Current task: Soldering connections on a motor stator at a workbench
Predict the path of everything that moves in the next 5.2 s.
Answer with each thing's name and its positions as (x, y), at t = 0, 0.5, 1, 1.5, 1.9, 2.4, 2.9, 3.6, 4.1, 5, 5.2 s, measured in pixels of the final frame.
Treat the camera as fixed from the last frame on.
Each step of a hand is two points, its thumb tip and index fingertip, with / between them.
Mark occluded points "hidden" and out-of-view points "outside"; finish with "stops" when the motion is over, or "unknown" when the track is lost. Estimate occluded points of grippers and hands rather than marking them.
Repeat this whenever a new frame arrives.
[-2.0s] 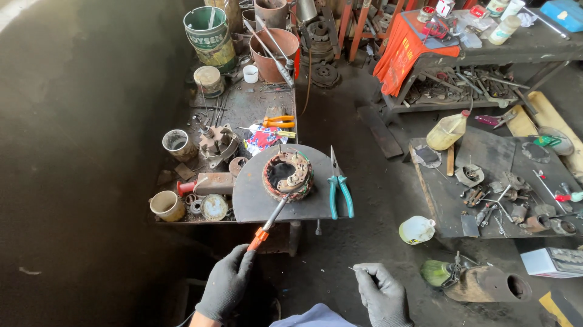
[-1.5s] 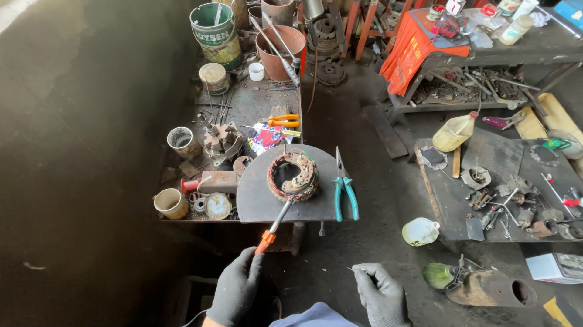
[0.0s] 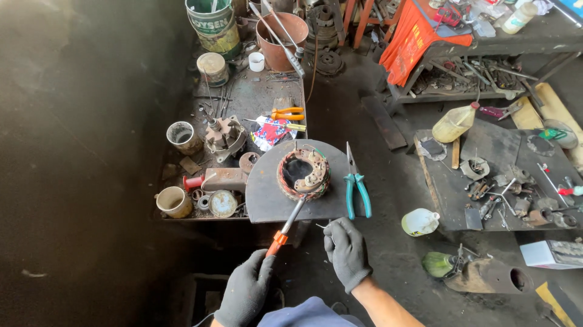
thin silver solder wire: (322, 227) (317, 210) (313, 204) (312, 203) (311, 201) (310, 201) (309, 200) (310, 199) (320, 203) (343, 222) (348, 228)
left hand: (272, 258)/(277, 256) (269, 256)/(276, 255) (263, 251)/(266, 264) (262, 249)/(268, 258) (261, 250)/(265, 249) (261, 250)/(263, 248) (261, 251)/(263, 248) (262, 253)/(265, 250) (268, 255)/(270, 259) (281, 262)/(281, 272) (285, 263)/(286, 278)
right hand: (330, 227)/(330, 239) (320, 215)/(317, 223) (313, 209)/(309, 213) (312, 206)/(309, 215) (311, 205)/(308, 215) (311, 205)/(306, 213) (311, 204)/(308, 215) (312, 202)/(309, 213) (322, 208)/(318, 218) (348, 228)/(341, 229) (356, 234)/(348, 237)

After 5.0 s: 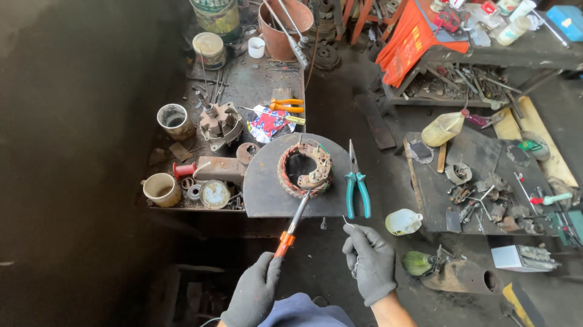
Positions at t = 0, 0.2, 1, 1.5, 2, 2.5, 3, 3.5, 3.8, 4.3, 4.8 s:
thin silver solder wire: (346, 223) (350, 228) (359, 237) (361, 236) (358, 235) (354, 235) (353, 236) (344, 238) (342, 238) (322, 250) (289, 271)
left hand: (279, 260)/(277, 269) (283, 261)/(283, 277) (288, 259)/(283, 280) (285, 262)/(287, 276) (279, 261)/(280, 278) (274, 264)/(281, 277) (277, 258)/(275, 275) (276, 257)/(272, 279) (278, 255)/(269, 278) (277, 254)/(271, 279) (278, 254)/(278, 277)
right hand: (351, 229)/(343, 229) (358, 236)/(349, 238) (368, 245)/(359, 245) (368, 245)/(361, 245) (366, 243)/(358, 242) (360, 242)/(353, 245) (359, 244)/(352, 244) (350, 245)/(343, 246) (348, 246)/(341, 250) (328, 256)/(328, 267) (294, 271)/(289, 255)

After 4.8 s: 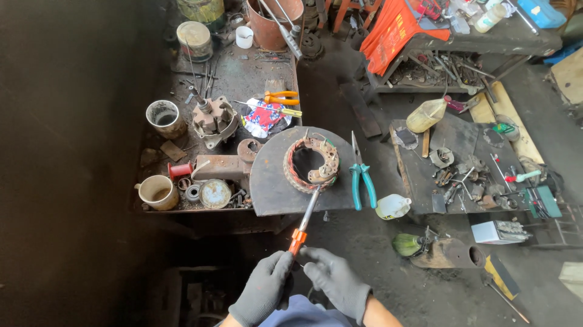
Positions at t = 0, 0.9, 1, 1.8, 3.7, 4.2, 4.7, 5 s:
orange-handled soldering iron: (299, 236) (302, 238) (303, 237) hidden hidden hidden (309, 240) (309, 242)
thin silver solder wire: (302, 266) (310, 304) (311, 305) hidden hidden hidden hidden (326, 317)
left hand: (293, 252)/(295, 274) (290, 252)/(283, 275) (275, 261)/(269, 277) unknown
right hand: (308, 266)/(300, 251) (295, 248)/(282, 265) (297, 247)/(287, 261) unknown

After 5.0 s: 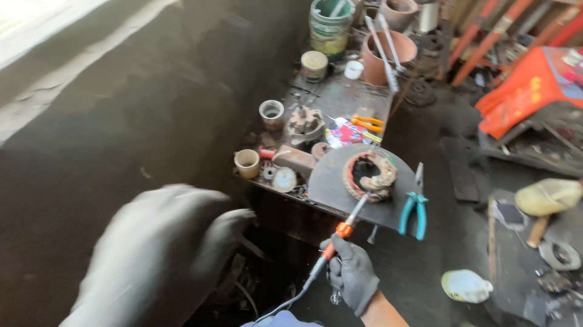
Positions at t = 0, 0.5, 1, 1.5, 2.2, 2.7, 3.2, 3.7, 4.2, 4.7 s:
orange-handled soldering iron: (344, 230) (344, 232) (342, 230) (338, 227) stops
thin silver solder wire: (335, 296) (338, 278) (340, 262) (375, 280) (383, 250) stops
left hand: (246, 219)/(234, 216) (328, 258)/(332, 249) (326, 254)/(333, 228) (320, 243)/(332, 233) (321, 241)/(330, 235) (321, 247)/(322, 226) (324, 242)/(336, 239) stops
right hand: (336, 234)/(324, 248) (334, 238)/(325, 254) (345, 253)/(340, 260) (382, 285)/(380, 275) (386, 260)/(391, 254) stops

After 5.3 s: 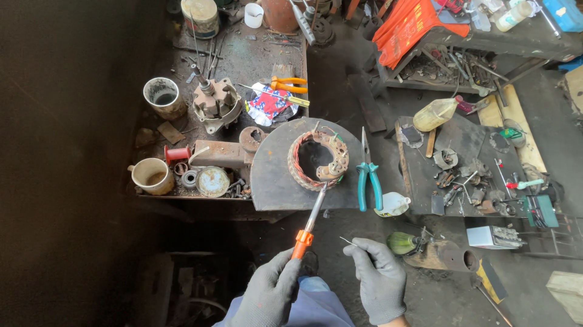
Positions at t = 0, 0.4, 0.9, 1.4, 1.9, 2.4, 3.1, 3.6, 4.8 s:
thin silver solder wire: (347, 241) (344, 236) (345, 214) (336, 191) (333, 188) (332, 189) (331, 189) (334, 190) (347, 205)
right hand: (356, 249)/(355, 241) (353, 243)/(351, 237) (350, 221)/(350, 216) (341, 200)/(342, 196) (337, 196)/(338, 193) (338, 197)/(334, 193) (335, 197)/(333, 193) (338, 197)/(338, 194) (352, 211)/(351, 208)

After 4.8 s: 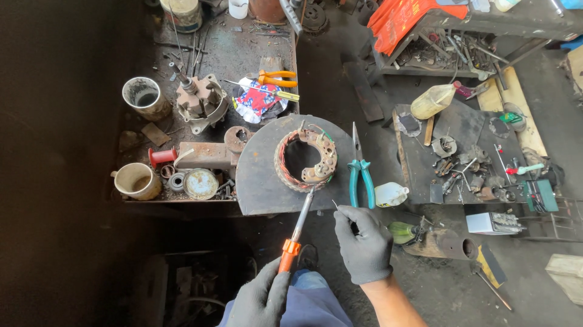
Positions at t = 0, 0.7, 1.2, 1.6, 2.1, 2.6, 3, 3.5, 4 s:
orange-handled soldering iron: (291, 247) (290, 243) (290, 241) (284, 237) (281, 234) (279, 230) (280, 231) (284, 236) (288, 237)
thin silver solder wire: (336, 206) (337, 207) (335, 207) (332, 205) (331, 201) (331, 194) (330, 187) stops
left hand: (286, 274)/(295, 254) (284, 269)/(290, 253) (284, 266)/(292, 253) (278, 262)/(277, 245) (276, 259)/(270, 237) (273, 252)/(268, 233) (273, 255)/(271, 238) (278, 259)/(281, 244) (283, 258)/(290, 251)
right hand: (341, 212)/(340, 210) (342, 212)/(341, 210) (341, 213)/(338, 212) (339, 211)/(337, 211) (336, 206)/(334, 206) (336, 201)/(334, 199) (335, 194)/(334, 192) (335, 190)/(333, 189) (334, 194)/(331, 193)

